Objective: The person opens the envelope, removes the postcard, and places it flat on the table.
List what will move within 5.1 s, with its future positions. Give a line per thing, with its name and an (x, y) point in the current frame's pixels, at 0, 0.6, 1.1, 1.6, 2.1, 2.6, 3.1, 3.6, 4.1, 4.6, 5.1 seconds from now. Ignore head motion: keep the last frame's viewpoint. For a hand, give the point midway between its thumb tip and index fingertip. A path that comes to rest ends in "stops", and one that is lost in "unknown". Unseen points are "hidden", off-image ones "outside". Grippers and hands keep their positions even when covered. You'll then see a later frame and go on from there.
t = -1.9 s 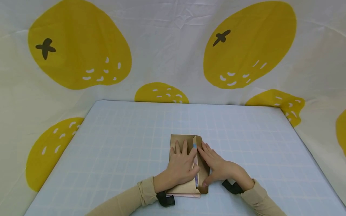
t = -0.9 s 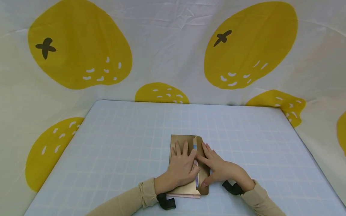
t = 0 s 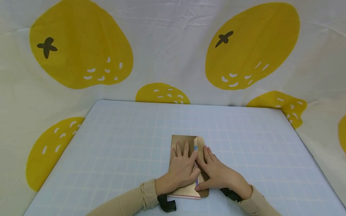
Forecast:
right hand: (195, 171) (195, 170) (198, 168) (196, 169) (197, 169) (199, 168) (200, 165) (201, 157) (200, 164) (200, 167) (202, 167)

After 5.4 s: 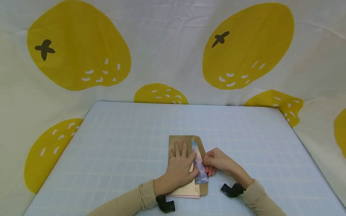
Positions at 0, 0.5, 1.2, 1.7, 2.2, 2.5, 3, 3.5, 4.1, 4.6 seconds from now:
kitten postcard: (198, 163) (202, 166) (208, 169) (211, 169) (224, 164) (232, 163) stops
left hand: (194, 162) (195, 161) (193, 162) (193, 162) (193, 163) (193, 163) (193, 163) (195, 159) (189, 176) (189, 178)
right hand: (203, 168) (211, 170) (220, 171) (224, 171) (239, 169) (247, 168) (252, 164) (237, 159) (228, 167) (227, 168)

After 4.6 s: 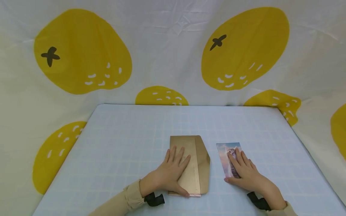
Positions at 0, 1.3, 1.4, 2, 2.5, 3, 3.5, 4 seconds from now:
gold envelope: (187, 164) (199, 162) (200, 162) (204, 162) (212, 159) (216, 154) (220, 149) (220, 149)
kitten postcard: (234, 163) (236, 157) (237, 156) (239, 155) (243, 153) (248, 150) (257, 148) (258, 147)
left hand: (189, 177) (204, 175) unknown
right hand: (227, 167) (234, 161) (235, 161) (237, 159) (241, 156) (248, 152) (258, 146) (262, 161)

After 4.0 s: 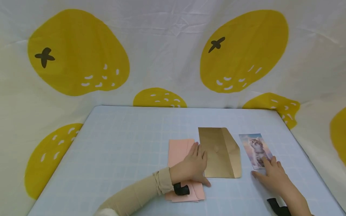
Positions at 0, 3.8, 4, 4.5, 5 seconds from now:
kitten postcard: (257, 151) (273, 126) stops
left hand: (209, 170) (228, 138) (215, 140) (183, 156) (178, 164)
right hand: (261, 165) (271, 129) (265, 129) (230, 148) (206, 165)

